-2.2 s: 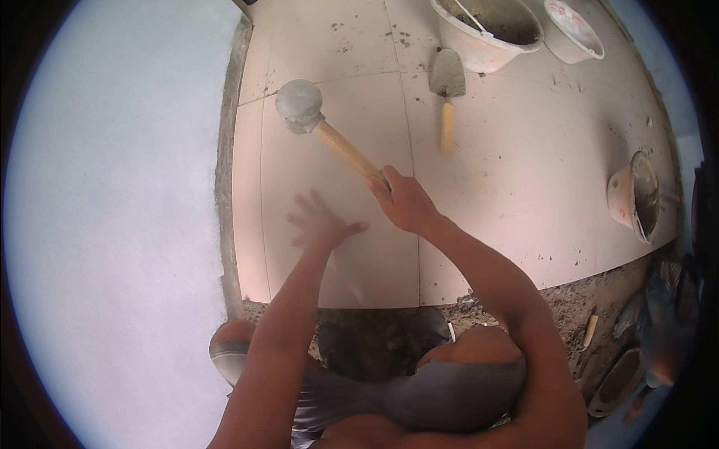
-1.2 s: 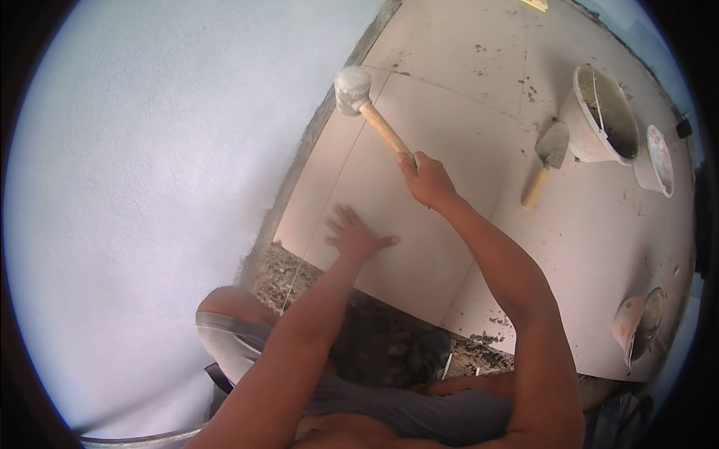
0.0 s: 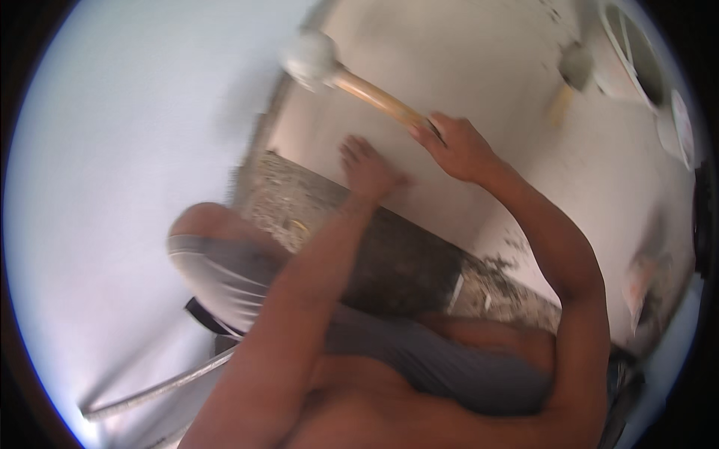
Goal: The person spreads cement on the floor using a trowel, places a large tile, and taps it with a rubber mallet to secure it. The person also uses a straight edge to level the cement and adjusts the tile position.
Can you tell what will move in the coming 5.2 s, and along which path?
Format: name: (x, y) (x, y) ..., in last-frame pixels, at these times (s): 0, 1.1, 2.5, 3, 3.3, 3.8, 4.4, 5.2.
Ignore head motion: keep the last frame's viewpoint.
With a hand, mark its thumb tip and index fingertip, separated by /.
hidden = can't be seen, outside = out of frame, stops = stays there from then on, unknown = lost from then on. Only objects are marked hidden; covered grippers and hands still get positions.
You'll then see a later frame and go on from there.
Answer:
rubber mallet with wooden handle: (351, 83) (469, 33) outside (310, 56) (342, 58) (464, 87) (463, 190) (479, 54)
left hand: (408, 180)/(353, 138) (417, 153)/(360, 108) (429, 118)/(386, 92) (400, 159)/(348, 140) (403, 161)/(349, 139) (399, 156)/(347, 135) (389, 147)/(352, 128) (440, 133)/(393, 90)
right hand: (416, 134)/(437, 137) (492, 77)/(501, 94) (429, 13)/(440, 35) (376, 93)/(401, 99) (404, 100)/(430, 111) (499, 153)/(511, 164) (493, 237)/(505, 239) (502, 103)/(505, 124)

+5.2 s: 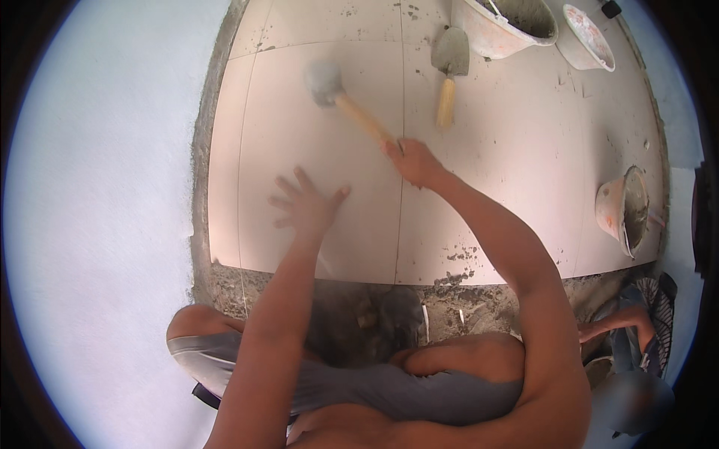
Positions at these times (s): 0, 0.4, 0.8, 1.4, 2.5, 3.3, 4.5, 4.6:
rubber mallet with wooden handle: (348, 107) (342, 77) (311, 61) (329, 86) (284, 73) (379, 220) (333, 257) (311, 251)
right hand: (384, 141)/(399, 156) (380, 122)/(395, 138) (345, 99)/(353, 132) (330, 143)/(332, 173) (329, 118)/(351, 136) (413, 253)/(432, 254) (375, 273)/(397, 268) (374, 274)/(394, 270)

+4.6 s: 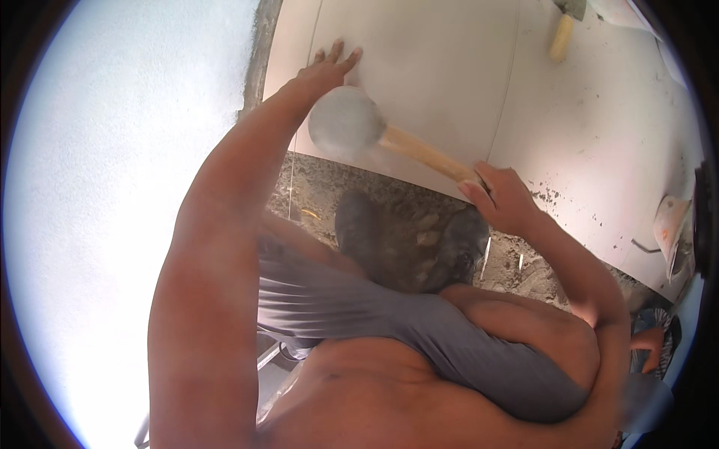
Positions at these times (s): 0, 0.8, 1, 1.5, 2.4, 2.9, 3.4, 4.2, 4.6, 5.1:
rubber mallet with wooden handle: (395, 140) (487, 26) (486, 6) outside (475, 44) outside outside (307, 70) outside outside
left hand: (350, 89)/(364, 49) (411, 87)/(353, 45) (414, 86)/(353, 47) (395, 90)/(330, 69) (391, 108)/(335, 95) (439, 77)/(368, 61) (440, 71)/(368, 56) (431, 87)/(393, 66) (438, 70)/(382, 51) (450, 52)/(382, 30)
right hand: (466, 186)/(484, 189) (516, 104)/(515, 122) (521, 70)/(526, 95) (517, 47)/(517, 68) (519, 100)/(523, 126) (496, 32)/(508, 53) (463, 2)/(478, 23) (383, 86)/(403, 80) (394, 22)/(415, 33) (457, 3)/(471, 24)

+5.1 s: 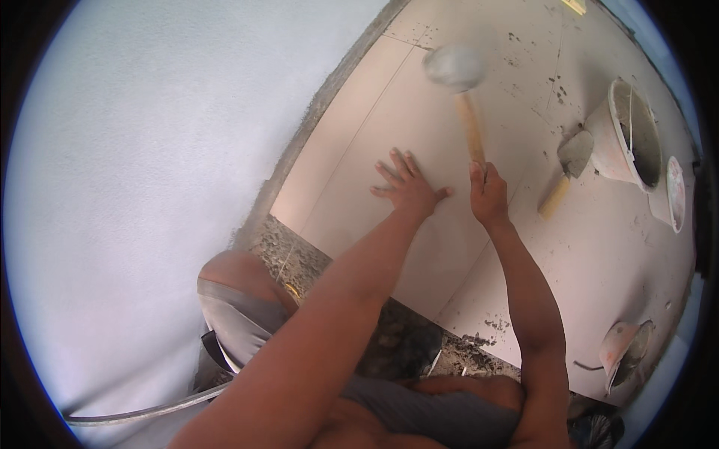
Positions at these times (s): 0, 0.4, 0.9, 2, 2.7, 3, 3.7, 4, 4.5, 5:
rubber mallet with wooden handle: (467, 109) (482, 103) (485, 141) (526, 157) (509, 124) (527, 114) (462, 113) (437, 119) (508, 179) (578, 280)
left hand: (451, 191)/(402, 154) (449, 191)/(402, 154) (445, 187)/(399, 152) (482, 221)/(461, 182) (476, 220)/(455, 174) (437, 187)/(392, 138) unknown
right hand: (471, 158)/(476, 175) (471, 160)/(477, 175) (472, 174)/(451, 196) (509, 216)/(508, 221) (510, 193)/(502, 205) (513, 193)/(506, 207) (475, 170)/(481, 188) (462, 172)/(470, 186) (507, 238)/(503, 256) (549, 303)/(541, 313)

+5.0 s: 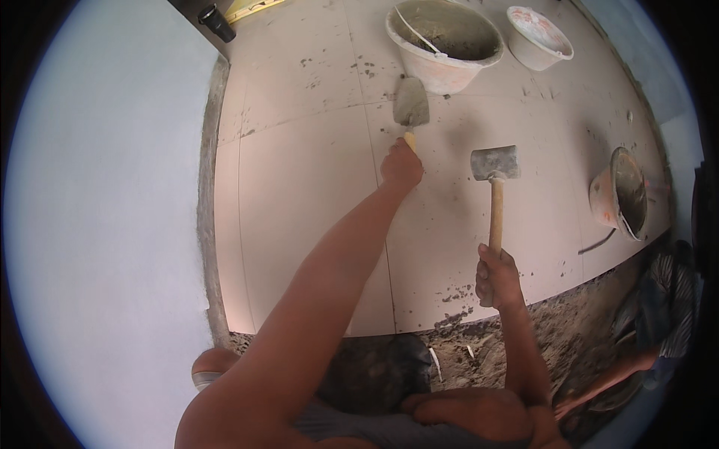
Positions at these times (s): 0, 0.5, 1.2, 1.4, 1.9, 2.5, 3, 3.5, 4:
rubber mallet with wooden handle: (497, 200) (474, 185) (454, 185) (454, 185) (445, 177) (440, 138) (443, 171) (453, 193) (453, 196)
trowel with wooden handle: (410, 121) (382, 158) (363, 137) (369, 140) (368, 139) (367, 138) (364, 166) (373, 205) (362, 251)
left hand: (422, 162)/(400, 150) (368, 176)/(354, 185) (344, 147)/(331, 161) (348, 148)/(334, 161) (350, 146)/(334, 161) (342, 149)/(341, 155) (347, 175)/(330, 194) (357, 216)/(335, 233) (349, 282)/(328, 276)
right hand: (483, 243)/(486, 256) (467, 233)/(470, 244) (452, 219)/(450, 232) (452, 221)/(450, 233) (450, 213)/(446, 224) (430, 159)/(417, 174) (452, 197)/(440, 215) (465, 220)/(450, 237) (455, 229)/(449, 245)

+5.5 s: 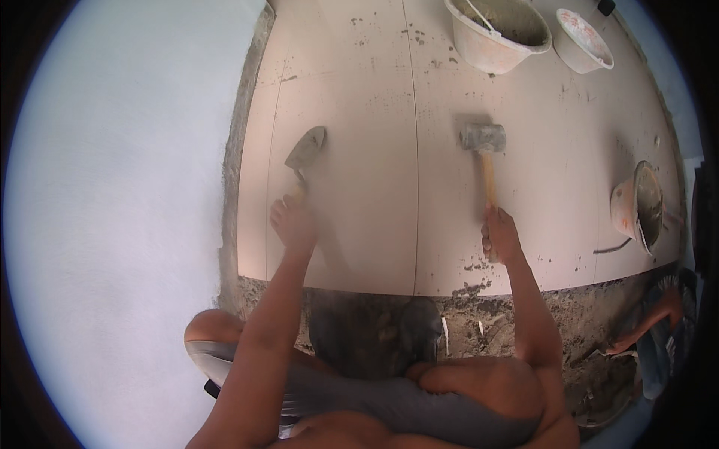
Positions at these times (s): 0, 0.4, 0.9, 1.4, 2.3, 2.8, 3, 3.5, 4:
rubber mallet with wooden handle: (488, 168) (414, 119) (361, 114) (369, 121) (374, 185) (396, 204) (399, 210) (361, 222) (314, 214)
left hand: (314, 209)/(292, 199) (377, 218)/(342, 172) (378, 212)/(339, 168) (376, 215)/(337, 171) (361, 251)/(319, 204) (413, 287)/(364, 245) (412, 289)/(364, 244) (373, 266)/(312, 256) unknown
right hand: (487, 204)/(485, 220) (433, 182)/(442, 177) (388, 164)/(402, 165) (405, 163)/(420, 168) (417, 239)/(435, 241) (429, 241)/(445, 245) (433, 249)/(446, 256) (400, 250)/(415, 251) (372, 249)/(390, 247)

